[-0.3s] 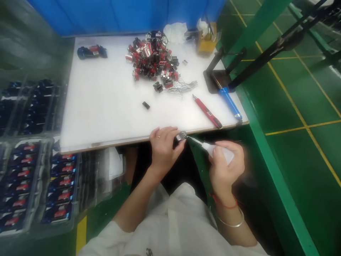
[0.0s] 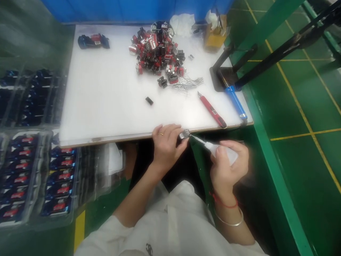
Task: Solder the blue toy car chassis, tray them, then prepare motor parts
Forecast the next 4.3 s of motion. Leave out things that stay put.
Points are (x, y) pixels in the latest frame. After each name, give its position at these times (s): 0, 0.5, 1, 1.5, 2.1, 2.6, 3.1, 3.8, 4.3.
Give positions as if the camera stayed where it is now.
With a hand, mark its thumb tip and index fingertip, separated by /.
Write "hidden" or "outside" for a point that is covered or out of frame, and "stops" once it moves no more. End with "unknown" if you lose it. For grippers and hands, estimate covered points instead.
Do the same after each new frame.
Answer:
small white glue bottle: (221, 151) (218, 151) (216, 152) (213, 151) stops
right hand: (219, 147)/(221, 144) (217, 147)/(219, 145) (214, 147)/(216, 145) (210, 145)/(212, 143) stops

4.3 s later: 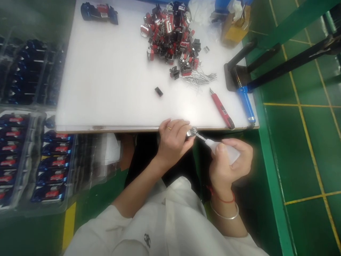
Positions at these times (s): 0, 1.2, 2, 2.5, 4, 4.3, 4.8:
small black and silver motor part: (192, 132) (185, 110) stops
small white glue bottle: (223, 150) (216, 139) (236, 169) (246, 193) (223, 161) (224, 177) (216, 179)
left hand: (191, 133)/(193, 130) (205, 139)/(208, 126) (233, 174)/(241, 168) (253, 193)/(247, 188) (218, 161)/(226, 159) (237, 179)/(227, 174) (222, 176)/(216, 178)
right hand: (220, 144)/(222, 142) (227, 135)/(209, 137) (252, 165)/(240, 163) (275, 187)/(254, 187) (250, 158)/(227, 160) (249, 168)/(227, 169) (237, 182)/(228, 176)

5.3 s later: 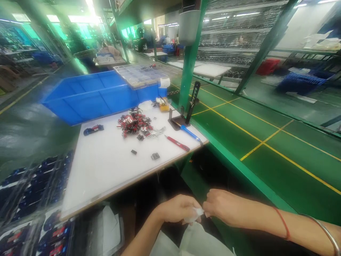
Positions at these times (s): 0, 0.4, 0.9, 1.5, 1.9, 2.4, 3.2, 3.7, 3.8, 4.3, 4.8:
small white glue bottle: (194, 214) (196, 201) (199, 192) (196, 207) (196, 202) (201, 191) (199, 192) (202, 202) (203, 202) (199, 195) (198, 209)
left hand: (201, 216)/(201, 217) (197, 203)/(200, 204) (198, 191)/(202, 190) (202, 206)/(204, 214) (200, 203)/(204, 208) (198, 191)/(204, 190) (200, 190)/(205, 192) (205, 202)/(208, 208) (207, 203)/(208, 206) (201, 194)/(205, 196) (200, 207)/(201, 218)
right hand: (210, 208)/(212, 219) (202, 204)/(210, 212) (205, 190)/(205, 202) (209, 209)/(220, 221) (204, 202)/(217, 217) (207, 189)/(214, 204) (207, 194)/(211, 199) (208, 204)/(223, 217) (208, 204)/(219, 217) (208, 195)/(212, 211) (206, 206)/(212, 216)

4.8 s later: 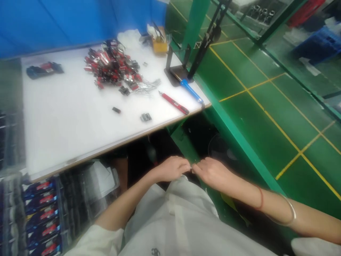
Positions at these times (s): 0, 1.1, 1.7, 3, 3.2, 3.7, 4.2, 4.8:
small white glue bottle: (186, 169) (188, 168) (186, 167) (191, 153) (189, 155) (189, 151) (188, 157) (191, 162)
left hand: (188, 167)/(188, 175) (189, 165)/(183, 170) (191, 159)/(186, 173) (190, 146)/(186, 159) (190, 147)/(187, 162) (186, 145)/(184, 154) (191, 153)/(183, 157) (190, 159)/(188, 159)
right hand: (195, 167)/(198, 174) (194, 167)/(196, 181) (198, 167)/(193, 165) (202, 146)/(197, 147) (197, 153)/(194, 153) (193, 151)/(196, 158) (191, 159)/(195, 168) (197, 162)/(199, 174)

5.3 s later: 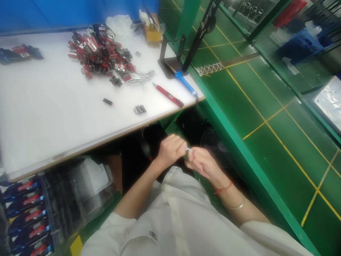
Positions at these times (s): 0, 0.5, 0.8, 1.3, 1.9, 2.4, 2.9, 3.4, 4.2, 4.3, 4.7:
small white glue bottle: (185, 149) (184, 148) (188, 150) (189, 147) (175, 142) (173, 155) (173, 141) (170, 141) (159, 127) stops
red utility knife: (169, 96) (169, 96) (169, 96) (169, 96) (169, 96) (169, 96) (169, 96) (169, 96) (173, 94) (178, 103) (178, 125)
left hand: (183, 142)/(183, 152) (183, 141)/(183, 155) (187, 142)/(186, 157) (187, 142)/(182, 154) (174, 135)/(174, 149) (173, 150)/(171, 163) (169, 138)/(170, 143) (171, 134)/(169, 146) (163, 126)/(162, 122) stops
right hand: (193, 150)/(190, 161) (193, 146)/(189, 145) (197, 140)/(192, 146) (192, 136)/(192, 146) (176, 140)/(179, 139) (179, 154)/(183, 160) (181, 142)/(179, 147) (173, 139)/(178, 147) (179, 101)/(174, 95) (183, 110)/(176, 106) (179, 129)/(174, 124)

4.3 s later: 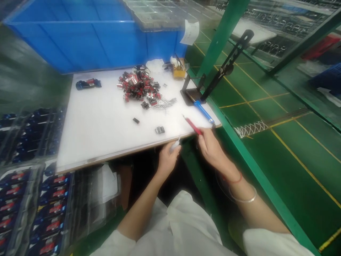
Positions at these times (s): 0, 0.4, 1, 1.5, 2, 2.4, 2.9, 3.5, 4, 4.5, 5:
small white glue bottle: (174, 146) (174, 146) (174, 145) (174, 145) (174, 146) (174, 145) (174, 145) (174, 145) (181, 151) stops
red utility knife: (196, 129) (193, 148) (191, 147) (191, 146) (193, 144) (191, 143) (190, 143) (190, 144) (203, 156) (205, 153) (203, 137)
left hand: (178, 146)/(179, 143) (179, 146)/(179, 142) (178, 145)/(177, 141) (179, 145)/(177, 142) (179, 146)/(177, 142) (178, 145)/(176, 142) (179, 145)/(176, 142) (179, 145)/(176, 142) (186, 153)/(185, 148) (188, 153)/(187, 147) (188, 155)/(187, 149)
right hand: (200, 136)/(193, 130) (194, 152)/(189, 146) (192, 149)/(189, 147) (192, 148)/(189, 145) (195, 144)/(191, 146) (194, 143)/(191, 147) (194, 143)/(191, 149) (191, 145)/(189, 149) (199, 162)/(195, 163) (200, 157)/(197, 157) (202, 141)/(199, 133)

